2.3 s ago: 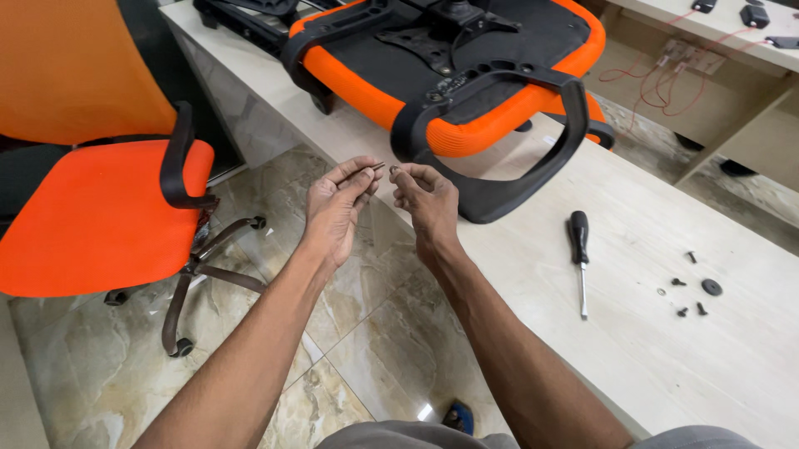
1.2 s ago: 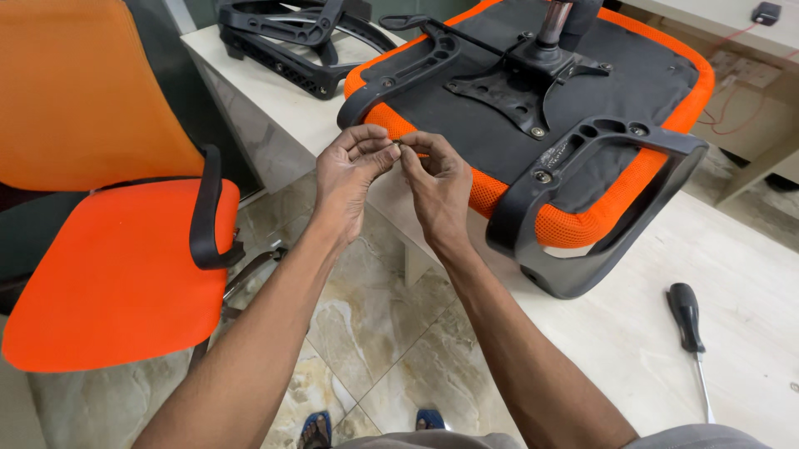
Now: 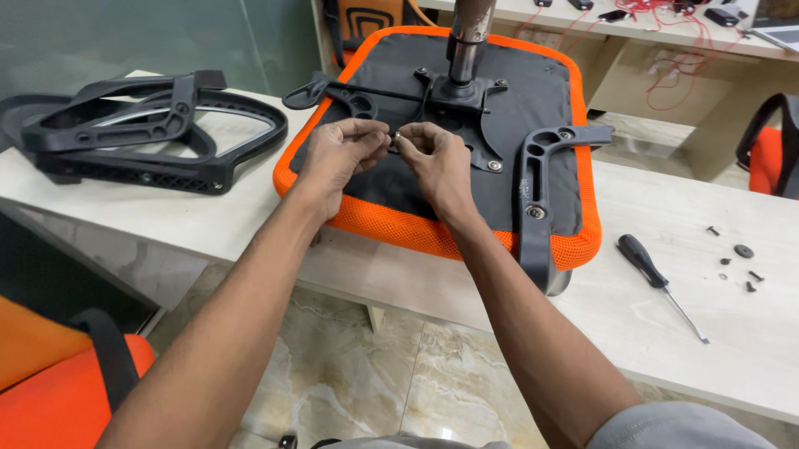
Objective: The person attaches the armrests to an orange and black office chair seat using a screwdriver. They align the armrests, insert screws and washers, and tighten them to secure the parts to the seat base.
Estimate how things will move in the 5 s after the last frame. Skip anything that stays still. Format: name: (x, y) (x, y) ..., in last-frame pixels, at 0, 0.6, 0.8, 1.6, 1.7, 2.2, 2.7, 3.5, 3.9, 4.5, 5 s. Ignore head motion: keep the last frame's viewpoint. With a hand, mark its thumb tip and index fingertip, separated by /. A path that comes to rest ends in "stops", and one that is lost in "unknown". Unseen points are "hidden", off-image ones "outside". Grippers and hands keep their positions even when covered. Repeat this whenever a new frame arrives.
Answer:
left hand: (382, 133)/(387, 130) (379, 116)/(386, 116) stops
right hand: (399, 139)/(401, 135) (403, 140)/(409, 135) (394, 143)/(404, 139) (386, 149)/(402, 140) (385, 147)/(395, 136) (403, 133)/(407, 125) (392, 146)/(409, 150) (391, 149)/(395, 138) (383, 147)/(404, 146) (384, 147)/(403, 142) (382, 143)/(397, 143)

